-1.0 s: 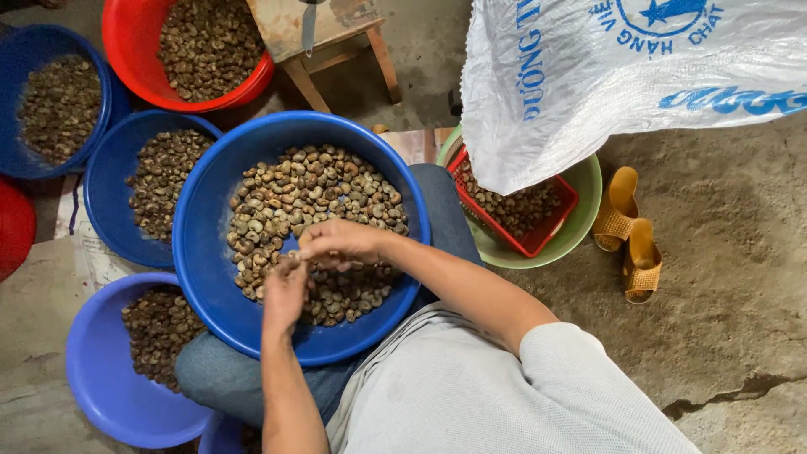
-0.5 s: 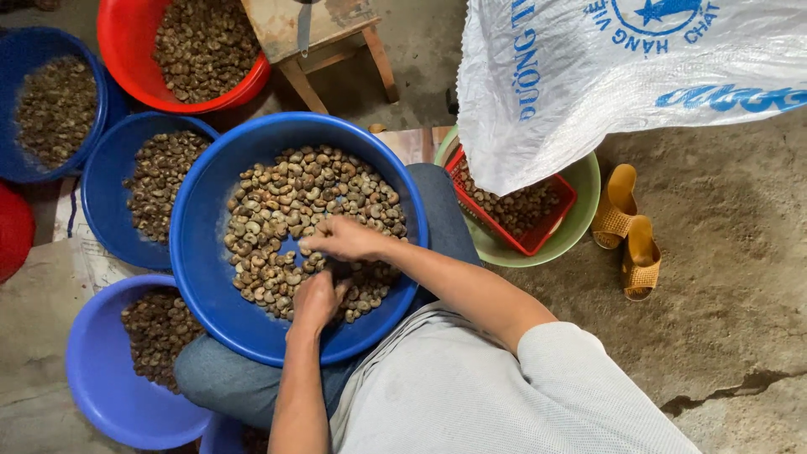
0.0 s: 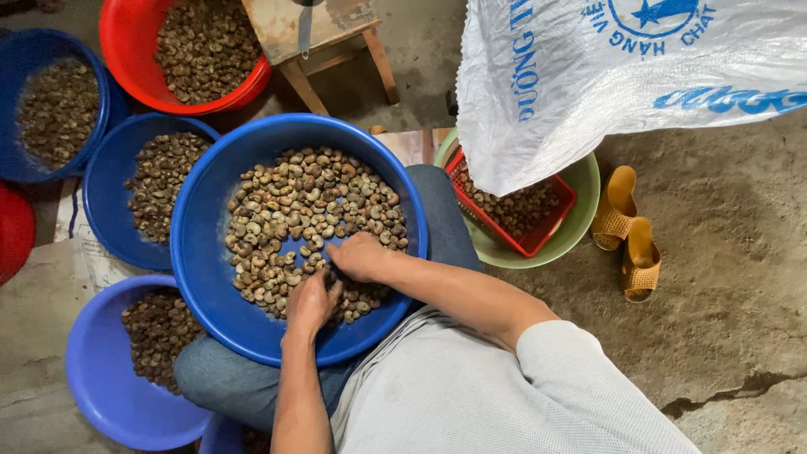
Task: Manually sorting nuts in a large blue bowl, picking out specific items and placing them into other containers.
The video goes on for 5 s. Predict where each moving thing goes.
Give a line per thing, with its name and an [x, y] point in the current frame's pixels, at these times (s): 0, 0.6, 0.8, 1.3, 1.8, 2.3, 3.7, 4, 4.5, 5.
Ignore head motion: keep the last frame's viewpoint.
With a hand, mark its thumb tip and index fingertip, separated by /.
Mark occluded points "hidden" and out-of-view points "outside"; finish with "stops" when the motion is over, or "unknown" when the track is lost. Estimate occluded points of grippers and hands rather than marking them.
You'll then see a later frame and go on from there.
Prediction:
handful of cashew nuts: hidden hidden hidden [319, 249] [324, 251] [441, 202] hidden hidden hidden hidden
left hand: [340, 287]/[327, 284] [342, 294]/[332, 290] [342, 291]/[332, 290] [286, 259]/[285, 256] [326, 244]/[318, 229] [322, 263]/[313, 252] [324, 267]/[314, 254] [302, 260]/[303, 253] [287, 258]/[289, 246] [330, 252]/[319, 244]
right hand: [342, 260]/[338, 252] [339, 251]/[340, 249] [339, 251]/[340, 250] [310, 226]/[310, 237] [314, 215]/[311, 237] [430, 174]/[424, 186] [340, 232]/[329, 219] [328, 234]/[322, 227] [320, 227]/[328, 229] [342, 227]/[349, 220]

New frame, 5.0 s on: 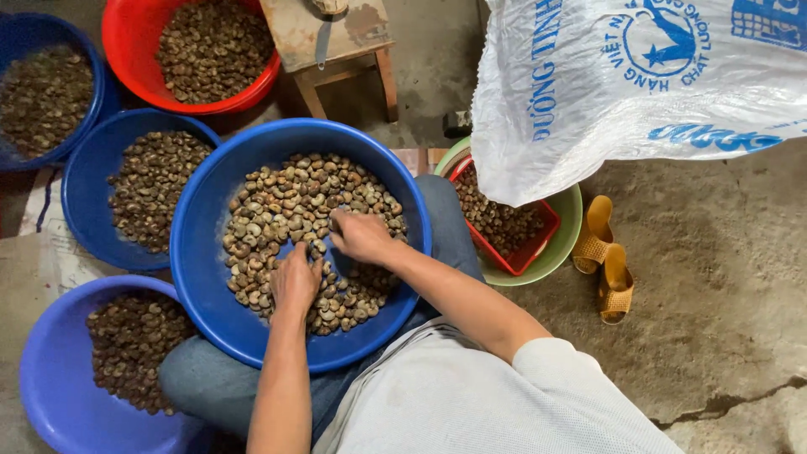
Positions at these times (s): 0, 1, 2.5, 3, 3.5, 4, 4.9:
handful of cashew nuts: hidden hidden [277, 247] [312, 243] [373, 214] [505, 217] hidden
left hand: [318, 262]/[308, 254] [275, 238]/[277, 243] [272, 232]/[280, 234] [297, 221]/[294, 219] [298, 272]/[289, 267] [320, 283]/[308, 270] [310, 264]/[306, 259]
right hand: [334, 237]/[341, 230] [333, 246]/[333, 239] [308, 225]/[315, 219] [299, 203]/[295, 237] [364, 181]/[359, 196] [500, 195]/[505, 199] [663, 54]/[704, 2]

